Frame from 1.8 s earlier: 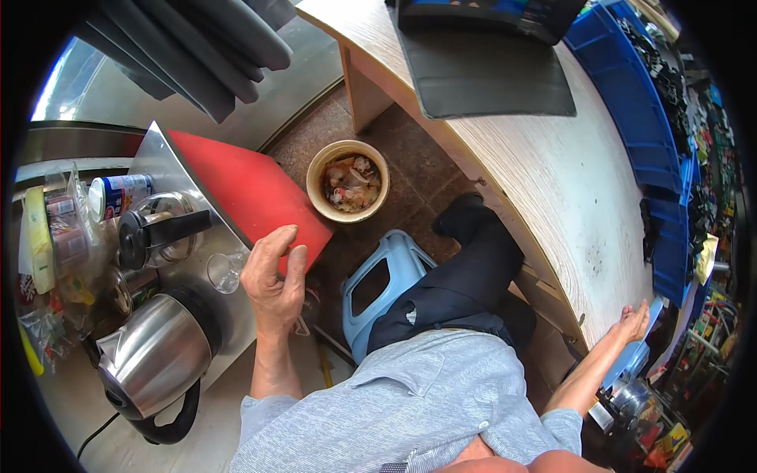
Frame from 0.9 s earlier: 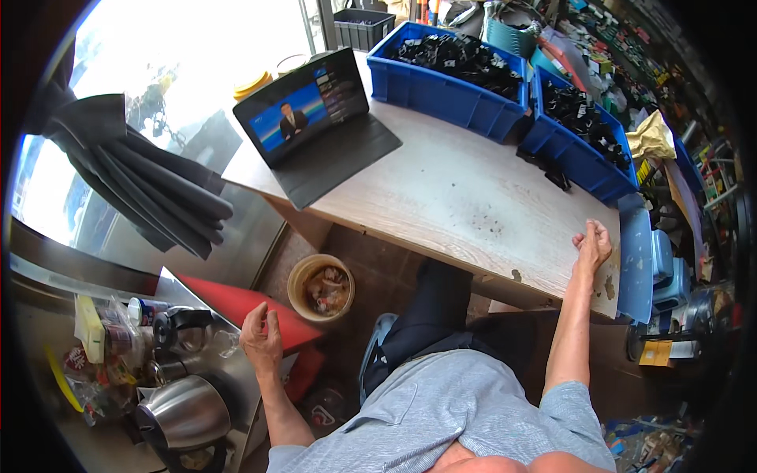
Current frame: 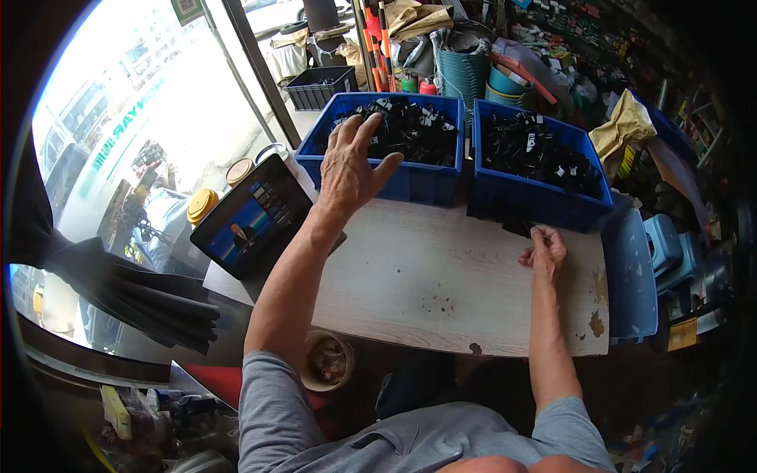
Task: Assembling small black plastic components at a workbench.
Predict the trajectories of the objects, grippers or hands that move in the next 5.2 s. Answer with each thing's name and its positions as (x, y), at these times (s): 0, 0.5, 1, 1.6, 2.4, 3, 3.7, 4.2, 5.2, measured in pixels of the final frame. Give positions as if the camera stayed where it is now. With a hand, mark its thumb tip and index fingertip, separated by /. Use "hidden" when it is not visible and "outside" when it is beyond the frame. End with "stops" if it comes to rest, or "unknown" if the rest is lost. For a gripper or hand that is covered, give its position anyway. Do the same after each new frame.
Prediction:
handful of black plastic parts: hidden hidden hidden hidden (399, 105) (395, 99) (376, 183) (405, 213) (395, 217)
left hand: (398, 157)/(376, 114) (416, 128)/(403, 99) (409, 126)/(396, 103) (409, 123)/(397, 108) (404, 115)/(398, 99) (402, 107)/(394, 89) (386, 175)/(379, 155) (417, 217)/(407, 194) (392, 135)/(378, 126)

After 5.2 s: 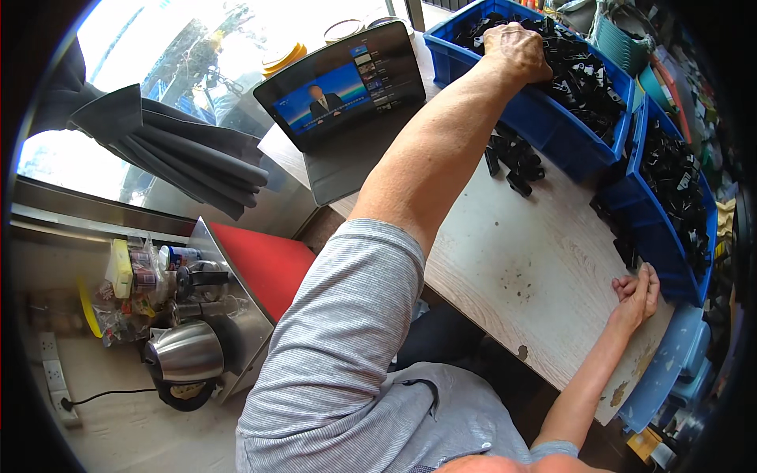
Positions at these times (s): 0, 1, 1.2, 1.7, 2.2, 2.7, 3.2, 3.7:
handful of black plastic parts: hidden (539, 46) (536, 37) (479, 33) (504, 123) hidden hidden hidden
left hand: (544, 68)/(530, 49) (542, 60)/(531, 38) (545, 48)/(527, 27) (511, 32)/(485, 23) (519, 127)/(504, 103) (533, 229)/(549, 192) (551, 158)/(560, 130) (578, 94)/(577, 56)

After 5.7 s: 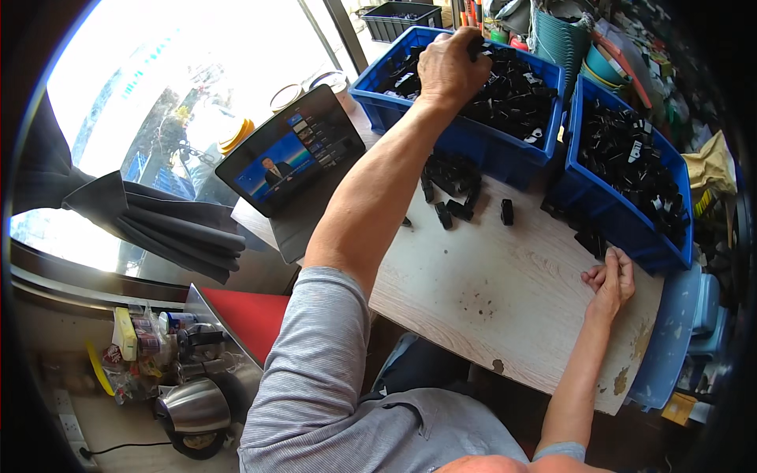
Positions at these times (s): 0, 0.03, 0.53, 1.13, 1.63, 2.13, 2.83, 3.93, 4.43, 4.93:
handful of black plastic parts: (477, 48) (475, 47) (417, 162) hidden hidden hidden hidden hidden hidden hidden
handful of black plastic parts: hidden hidden hidden hidden hidden hidden (496, 67) (427, 161) hidden hidden
left hand: (484, 58)/(477, 33) (483, 56)/(477, 31) (427, 163)/(426, 137) (471, 135)/(461, 99) (529, 82)/(510, 48) (500, 90)/(488, 58) (496, 76)/(491, 60) (437, 155)/(429, 139) (525, 284)/(546, 259) (503, 155)/(511, 119)

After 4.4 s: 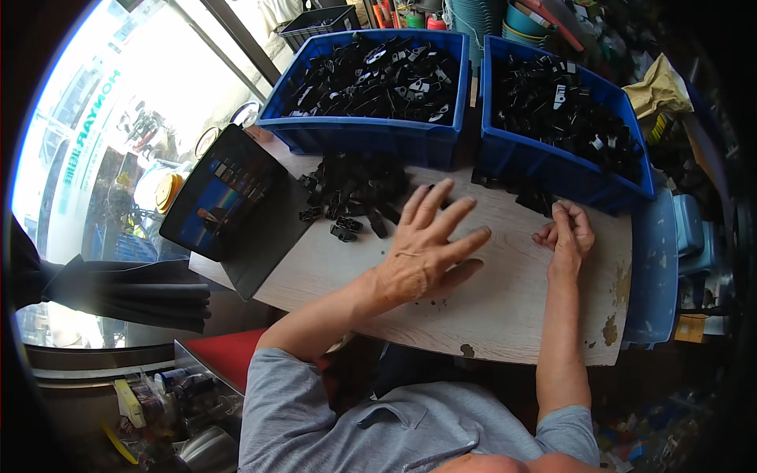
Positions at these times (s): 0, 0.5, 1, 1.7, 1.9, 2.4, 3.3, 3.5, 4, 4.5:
handful of black plastic parts: hidden hidden (395, 85) (400, 74) (390, 64) (347, 104) hidden hidden hidden hidden
left hand: (473, 264)/(487, 235) (412, 143)/(408, 105) (406, 102)/(404, 73) (402, 91)/(403, 70) (396, 78)/(388, 57) (363, 98)/(351, 79) (422, 251)/(427, 218) (419, 234)/(425, 208) (431, 122)/(424, 81) (438, 87)/(431, 52)

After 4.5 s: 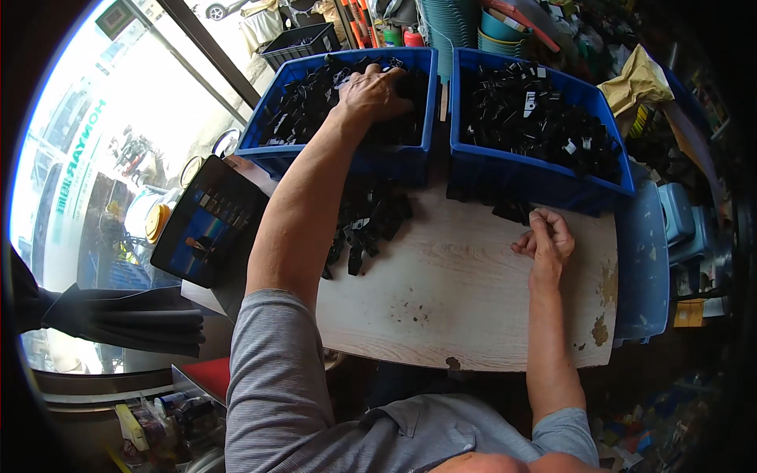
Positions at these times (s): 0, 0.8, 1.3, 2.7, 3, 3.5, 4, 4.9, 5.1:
handful of black plastic parts: hidden (401, 91) (359, 70) hidden hidden hidden hidden hidden hidden
handful of black plastic parts: hidden hidden hidden hidden hidden (324, 91) (320, 80) (330, 209) hidden
left hand: (410, 106)/(401, 71) (400, 104)/(399, 84) (373, 71)/(364, 58) (321, 110)/(294, 79) (330, 110)/(318, 79) (325, 105)/(318, 77) (331, 92)/(314, 67) (347, 211)/(327, 182) (344, 203)/(321, 174)

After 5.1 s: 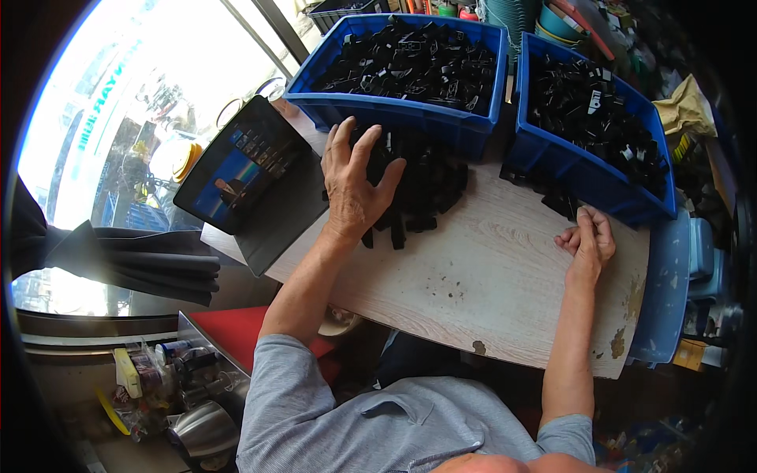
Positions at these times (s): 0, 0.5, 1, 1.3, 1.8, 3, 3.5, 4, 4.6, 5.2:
handful of black plastic parts: hidden hidden (391, 69) (395, 67) (383, 48) hidden hidden hidden hidden hidden
left hand: (397, 162)/(378, 128) (385, 86)/(372, 56) (384, 84)/(386, 63) (384, 82)/(387, 64) (393, 60)/(389, 40) (402, 102)/(385, 69) (433, 60)/(411, 25) (426, 56)/(417, 40) (426, 53)/(418, 38) (419, 59)/(420, 43)

